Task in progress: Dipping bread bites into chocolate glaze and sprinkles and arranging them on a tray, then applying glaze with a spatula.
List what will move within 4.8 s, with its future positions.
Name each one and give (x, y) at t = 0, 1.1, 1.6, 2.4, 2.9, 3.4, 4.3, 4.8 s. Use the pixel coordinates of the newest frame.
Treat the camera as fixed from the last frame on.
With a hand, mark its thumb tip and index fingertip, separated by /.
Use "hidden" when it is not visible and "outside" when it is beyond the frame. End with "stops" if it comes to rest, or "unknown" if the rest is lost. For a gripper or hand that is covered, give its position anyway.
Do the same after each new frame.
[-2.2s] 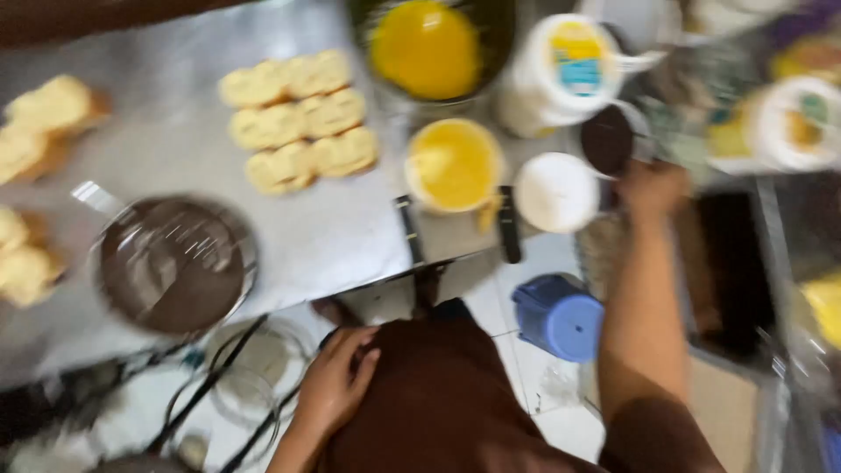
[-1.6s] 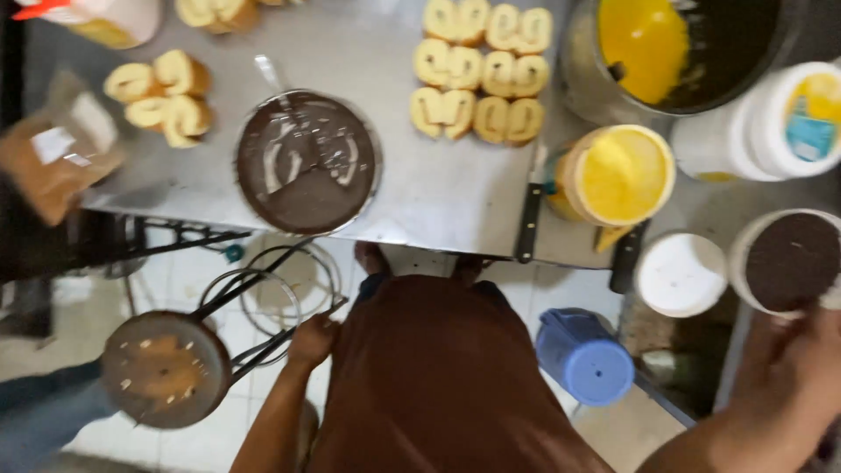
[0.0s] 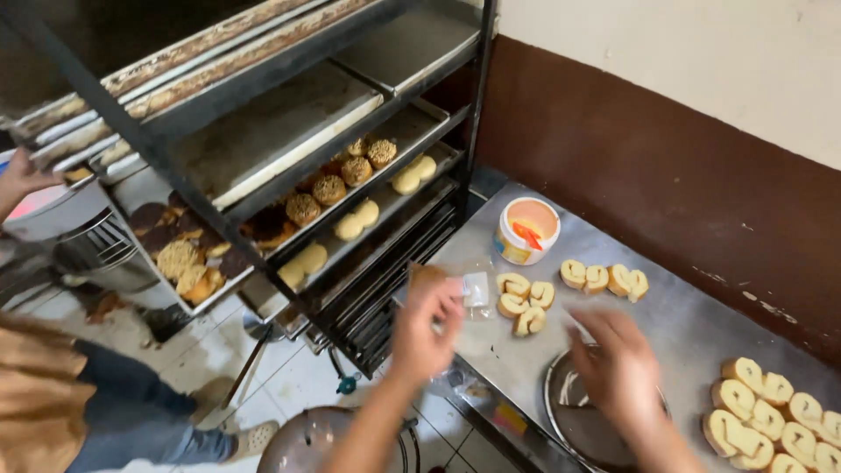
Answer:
round metal stool: (313, 444) (313, 444) (313, 444) outside (312, 460) (361, 453) outside outside
square metal baking tray: hidden hidden hidden (485, 217) outside (733, 471) outside outside
left hand: (457, 304)/(463, 288) outside/(396, 460) (394, 468)/(404, 459) (365, 453)/(309, 454) outside outside outside outside

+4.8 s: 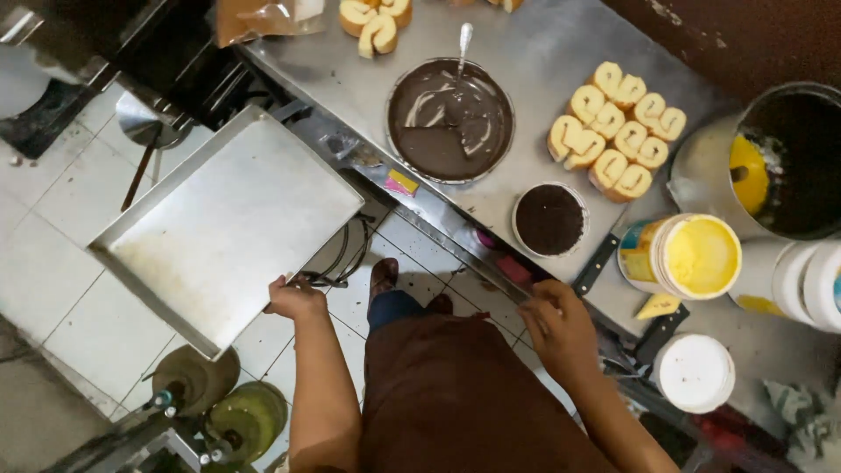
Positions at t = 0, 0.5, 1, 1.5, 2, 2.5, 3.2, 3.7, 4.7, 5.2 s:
square metal baking tray: (226, 230) (255, 219) stops
rolled bread bite: (633, 183) (633, 183) (633, 183) (626, 179) (628, 189) (518, 135) (440, 139) (454, 154) (515, 149) (449, 136)
rolled bread bite: (610, 169) (610, 169) (610, 169) (606, 169) (596, 176) (417, 223) (359, 252) (367, 251) (399, 249) (386, 255)
left hand: (283, 280)/(271, 290) (350, 277)/(349, 277) (486, 198)/(499, 175) (587, 183)/(614, 139) (590, 193)/(617, 145) (425, 238)/(406, 193) (363, 267)/(338, 231) (369, 263)/(349, 226) (403, 264)/(392, 222) (390, 271)/(372, 231)
right hand: (525, 307)/(527, 304) (574, 278)/(578, 268) (617, 190)/(641, 170) (621, 196)/(661, 171) (602, 201)/(654, 170) (518, 146)/(527, 111) (445, 152)/(432, 127) (458, 170)/(448, 140) (505, 169)/(516, 136) (456, 139)/(442, 126)

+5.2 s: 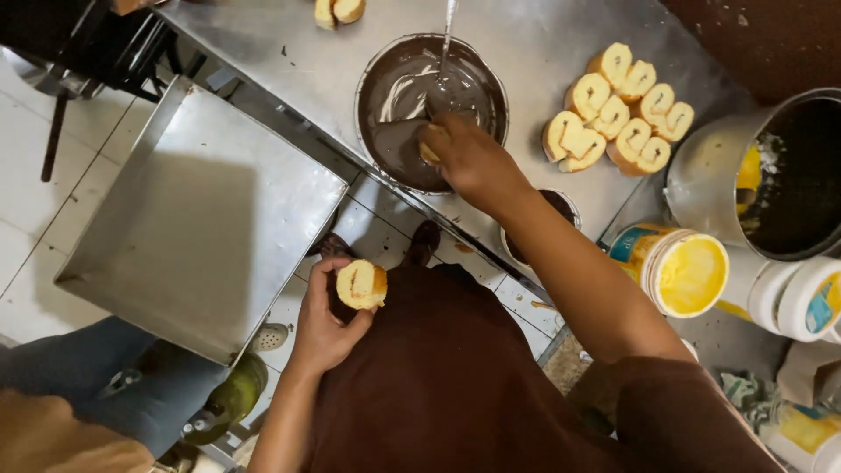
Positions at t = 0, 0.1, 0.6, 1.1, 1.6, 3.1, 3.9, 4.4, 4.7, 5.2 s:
rolled bread bite: (431, 148) (433, 153) (444, 188) (537, 223) (571, 220) (316, 191) stops
rolled bread bite: (361, 284) (368, 282) (421, 260) (450, 210) (432, 239) (188, 288) (451, 153) (424, 153) (426, 156) (451, 213)
left hand: (368, 308)/(345, 266) (375, 306)/(350, 264) (400, 292)/(377, 248) (424, 250)/(402, 201) (413, 273)/(395, 221) (243, 305)/(210, 265) (326, 289)/(308, 247) (315, 306)/(297, 272) (311, 308)/(294, 274) (322, 301)/(311, 266)
right hand: (440, 153)/(423, 136) (442, 157)/(426, 141) (459, 209)/(448, 190) (547, 232)/(545, 207) (574, 241)/(588, 204) (303, 233)/(288, 207) (454, 179)/(470, 121) (446, 168)/(431, 132) (448, 169)/(436, 136) (466, 234)/(459, 196)

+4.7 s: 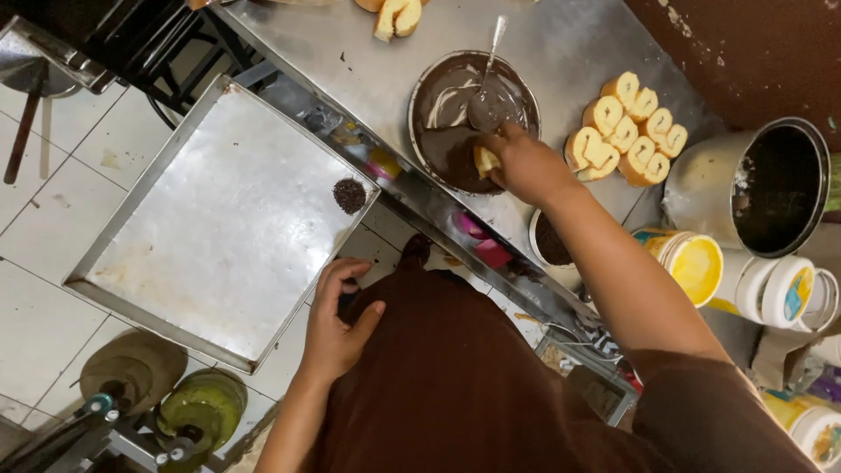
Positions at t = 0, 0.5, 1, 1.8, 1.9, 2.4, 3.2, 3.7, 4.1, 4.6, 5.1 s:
rolled bread bite: (486, 160) (510, 213) (607, 223) (599, 234) (604, 236) (522, 233) (336, 222) stops
rolled bread bite: (601, 159) (601, 159) (601, 159) (601, 159) (601, 159) (601, 159) (601, 159) (609, 165) (550, 208) (488, 241) (463, 243)
rolled bread bite: (582, 147) (582, 147) (582, 147) (582, 147) (582, 147) (582, 147) (582, 147) (591, 156) (528, 197) (451, 239) (428, 245)
left hand: (382, 300)/(367, 267) (392, 293)/(383, 260) (419, 289)/(418, 259) (491, 289)/(495, 254) (513, 291)/(519, 251) (529, 258)/(523, 191) (349, 245)/(309, 203) (344, 246)/(310, 217) (475, 244)/(453, 186) (469, 240)/(463, 211) (445, 246)/(439, 220)
right hand: (496, 175)/(484, 145) (516, 233)/(507, 199) (601, 236)/(617, 208) (609, 254)/(617, 224) (613, 259)/(620, 224) (538, 251)/(534, 206) (588, 173)/(634, 153) (576, 169)/(617, 153) (525, 219)/(568, 185) (488, 273)/(499, 204) (592, 214)/(591, 207)

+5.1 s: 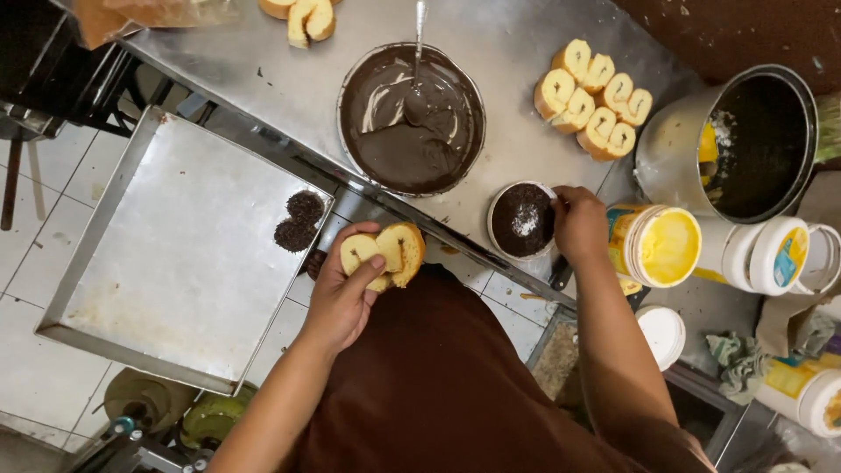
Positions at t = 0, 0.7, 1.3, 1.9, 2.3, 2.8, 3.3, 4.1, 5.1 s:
rolled bread bite: (402, 251) (421, 254) (443, 162) (426, 153) (425, 154) (445, 187) (534, 210) (440, 177) (546, 210)
rolled bread bite: (364, 258) (381, 257) (329, 273) (284, 301) (289, 301) (305, 297) (329, 287) (337, 283) (345, 278)
left hand: (378, 258)/(372, 230) (399, 257)/(394, 228) (344, 267)/(338, 242) (299, 294)/(292, 272) (303, 295)/(294, 274) (319, 292)/(311, 271) (342, 282)/(338, 259) (349, 280)/(347, 257) (351, 283)/(351, 249)
right hand: (555, 197)/(554, 189) (428, 299)/(438, 199) (433, 184)/(454, 137) (437, 172)/(425, 142) (432, 172)/(421, 136) (449, 205)/(440, 173) (560, 226)/(535, 184) (444, 193)/(433, 160) (560, 232)/(567, 191)

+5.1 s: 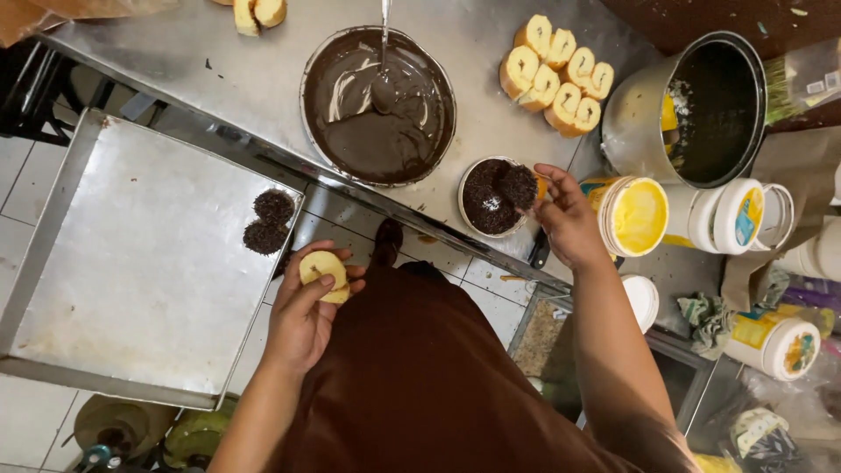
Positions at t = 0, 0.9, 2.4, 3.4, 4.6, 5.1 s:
rolled bread bite: (522, 188) (311, 234) (239, 194) stops
rolled bread bite: (323, 275) (215, 351) (255, 306) (361, 142) (466, 191) (494, 176)
left hand: (330, 279)/(327, 244) (220, 352)/(212, 320) (217, 310)/(230, 263) (272, 321)/(282, 281) (299, 306)/(308, 270) (320, 296)/(331, 262)
right hand: (537, 209)/(540, 168) (321, 277)/(304, 216) (276, 329)/(254, 252) (373, 155)/(350, 129) (488, 205)/(464, 174) (494, 198)/(493, 157)

